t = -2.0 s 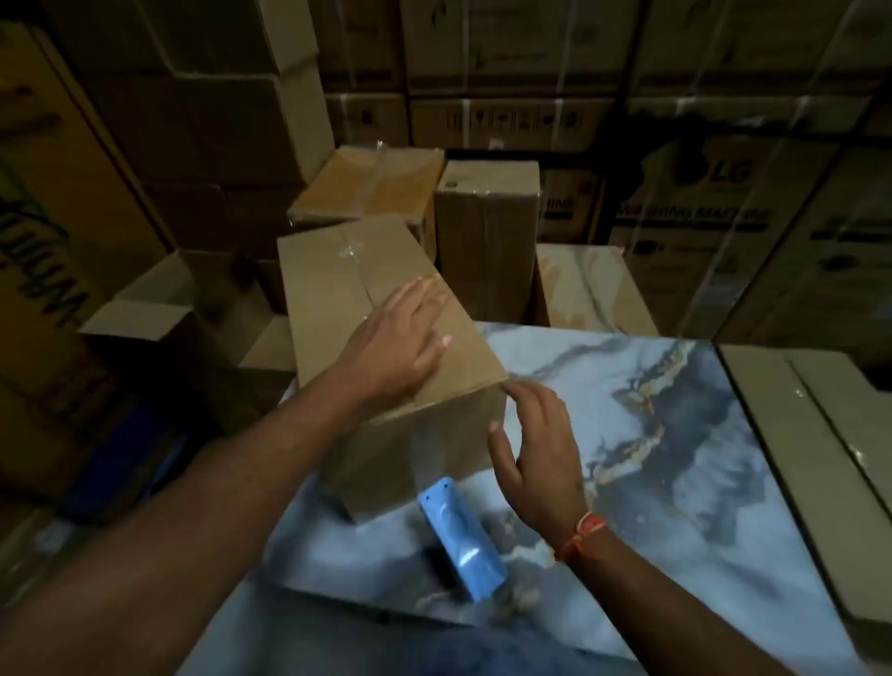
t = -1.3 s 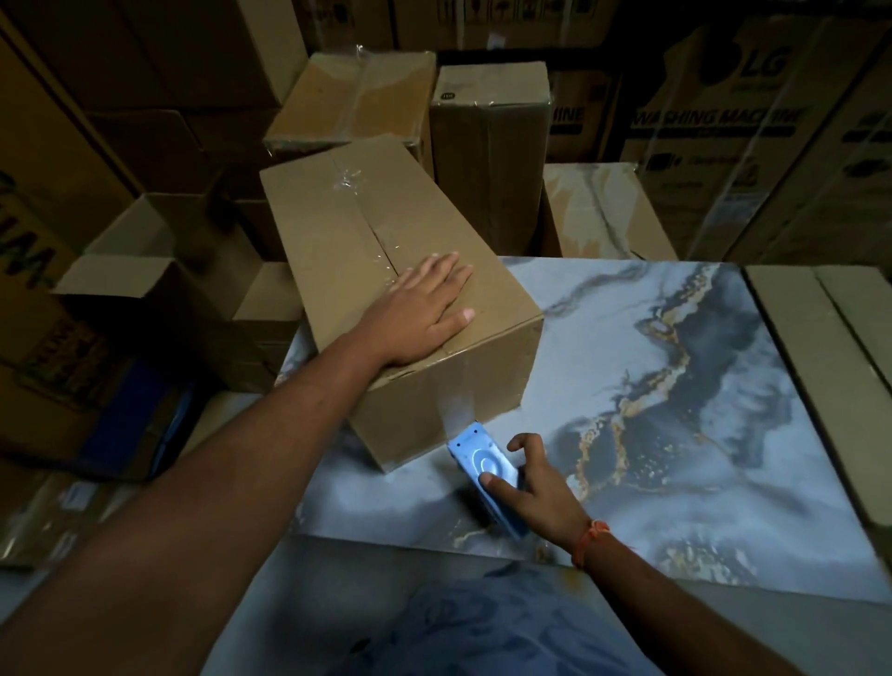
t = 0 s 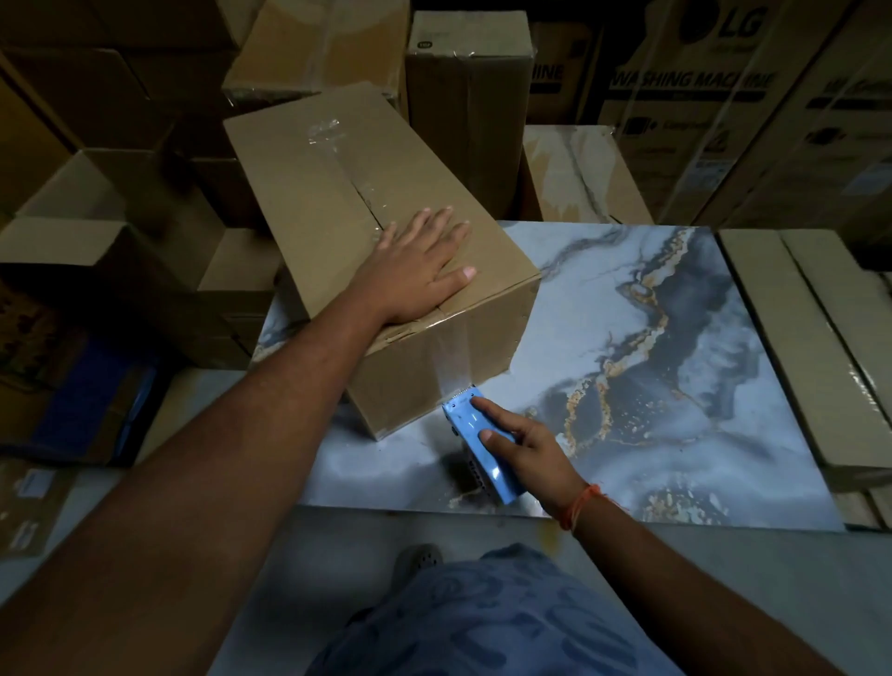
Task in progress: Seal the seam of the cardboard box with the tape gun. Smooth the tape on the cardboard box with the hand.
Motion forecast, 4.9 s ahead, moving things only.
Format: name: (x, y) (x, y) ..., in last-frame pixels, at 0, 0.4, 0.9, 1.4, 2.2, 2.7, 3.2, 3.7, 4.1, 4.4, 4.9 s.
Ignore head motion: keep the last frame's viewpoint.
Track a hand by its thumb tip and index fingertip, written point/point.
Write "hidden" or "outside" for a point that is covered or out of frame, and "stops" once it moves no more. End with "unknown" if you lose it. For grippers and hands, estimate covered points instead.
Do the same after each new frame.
blue tape gun: (482, 447) (480, 444) (479, 439) (476, 441) (481, 445) (479, 443) (512, 453) (628, 426) (626, 420) (625, 435) (625, 435)
right hand: (484, 434)/(475, 401) (478, 426)/(472, 396) (474, 417)/(466, 389) (474, 417)/(468, 391) (475, 420)/(469, 393) (474, 420)/(468, 393) (513, 438)/(508, 409) (608, 433)/(600, 399) (610, 456)/(629, 402) (513, 399)/(545, 359) (410, 374)/(458, 368)

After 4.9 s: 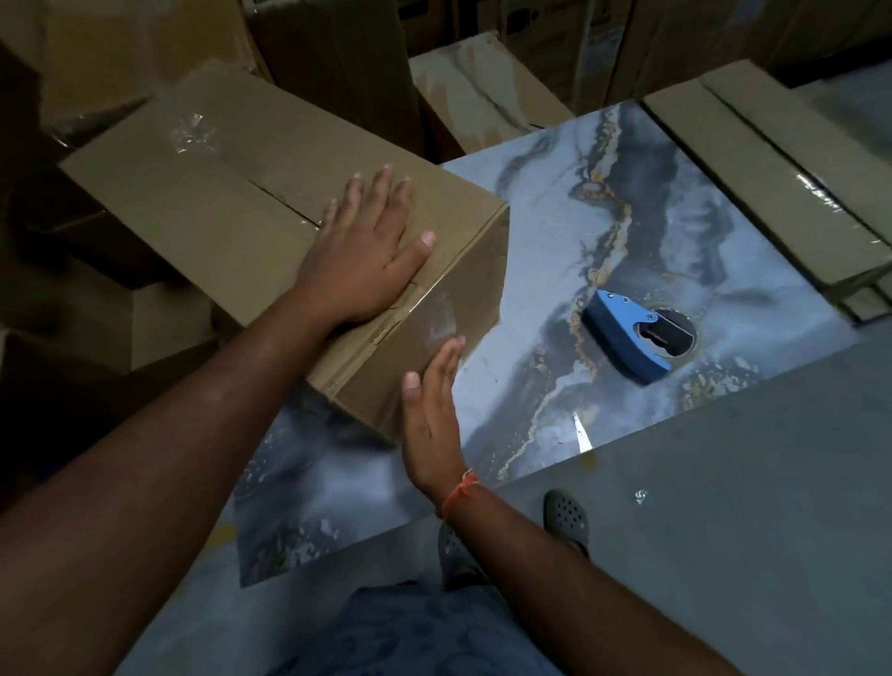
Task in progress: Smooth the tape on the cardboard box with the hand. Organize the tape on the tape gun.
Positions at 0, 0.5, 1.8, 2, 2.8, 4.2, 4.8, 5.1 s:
brown cardboard box: (314, 247) (304, 243) (269, 227) (269, 227) (300, 240) (323, 262) stops
blue tape gun: (640, 336) (640, 336) (640, 336) (640, 336) (640, 336) (620, 281) (614, 284) (613, 288)
left hand: (425, 232)/(404, 175) (331, 222)/(319, 164) (261, 137)/(190, 119) (265, 141)/(198, 129) (429, 239)/(395, 183) (652, 281)/(661, 249) (669, 291)/(677, 273) (663, 302)/(675, 284)
right hand: (411, 368)/(455, 339) (394, 356)/(450, 309) (329, 312)/(347, 271) (332, 314)/(349, 268) (399, 411)/(443, 340) (742, 197)/(713, 213) (677, 190)/(665, 239) (672, 202)/(657, 251)

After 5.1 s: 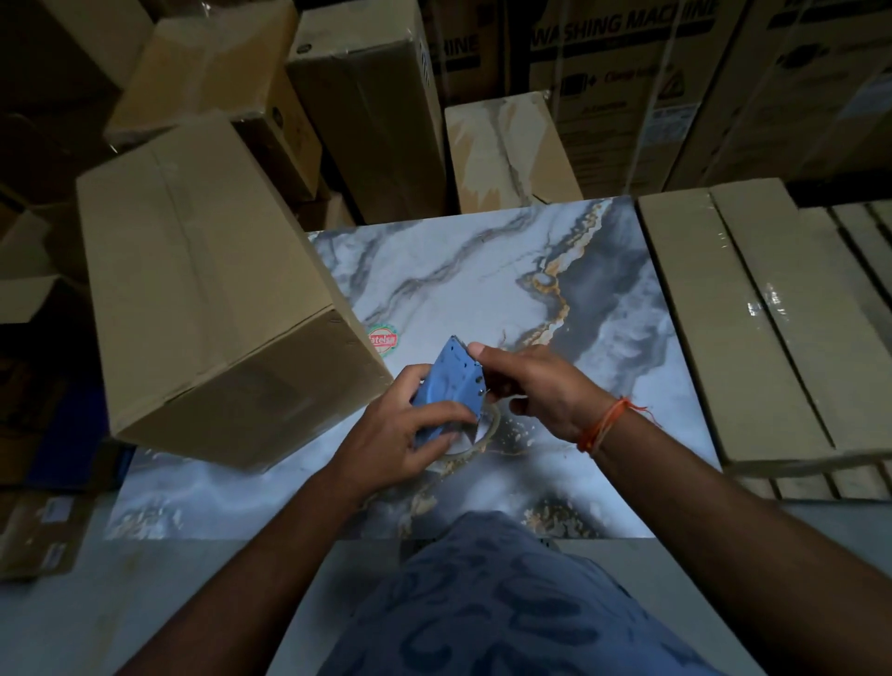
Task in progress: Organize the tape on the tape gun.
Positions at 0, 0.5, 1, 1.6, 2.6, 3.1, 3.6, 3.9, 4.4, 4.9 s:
blue tape gun: (454, 397) (444, 396) (438, 399) (448, 402) (503, 413) (514, 417) (488, 421) (478, 426) stops
left hand: (458, 432)/(473, 420) (445, 429)/(466, 416) (441, 436)/(459, 428) (439, 445)/(461, 432) (488, 448)/(526, 433) (511, 438)/(527, 412) (497, 418)/(507, 379) (491, 407)/(500, 393) (500, 377)/(500, 380) (499, 367)/(496, 374)
right hand: (470, 345)/(468, 382) (476, 362)/(475, 398) (460, 363)/(461, 385) (500, 368)/(498, 387) (622, 339)/(613, 360) (611, 340)/(604, 358) (516, 405)/(528, 417) (500, 414)/(495, 418) (510, 407)/(543, 375) (526, 409)/(548, 399)

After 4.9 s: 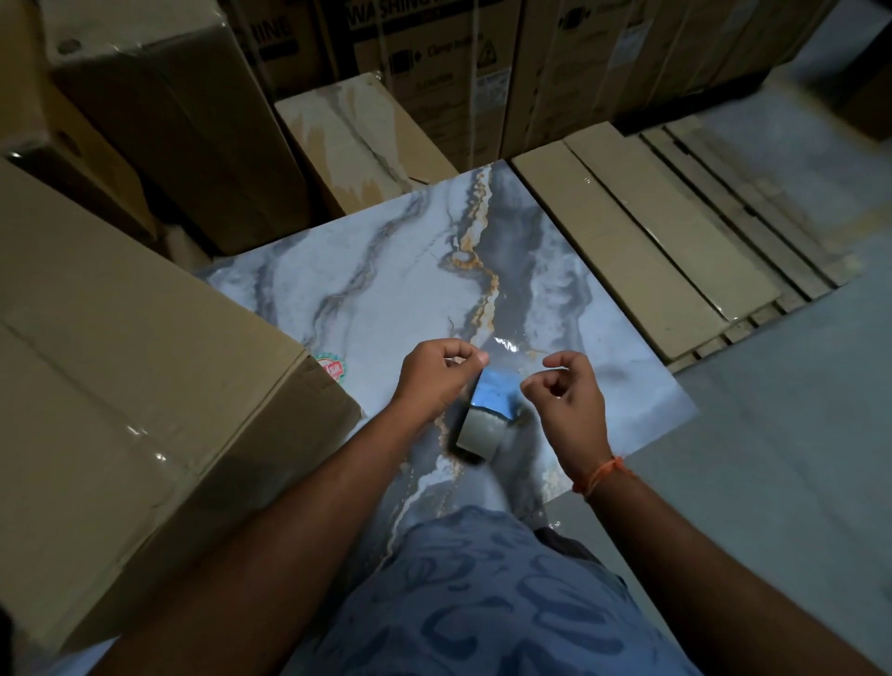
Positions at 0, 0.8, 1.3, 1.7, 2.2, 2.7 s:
left hand: (486, 352)/(484, 360) (487, 372)/(481, 375) (498, 378)/(476, 389) (495, 391)/(468, 387) (487, 390)/(485, 384) (485, 394)/(491, 389)
right hand: (528, 382)/(543, 364) (518, 389)/(537, 382) (511, 401)/(528, 401) (516, 409)/(523, 405) (501, 413)/(496, 395) (508, 401)/(503, 398)

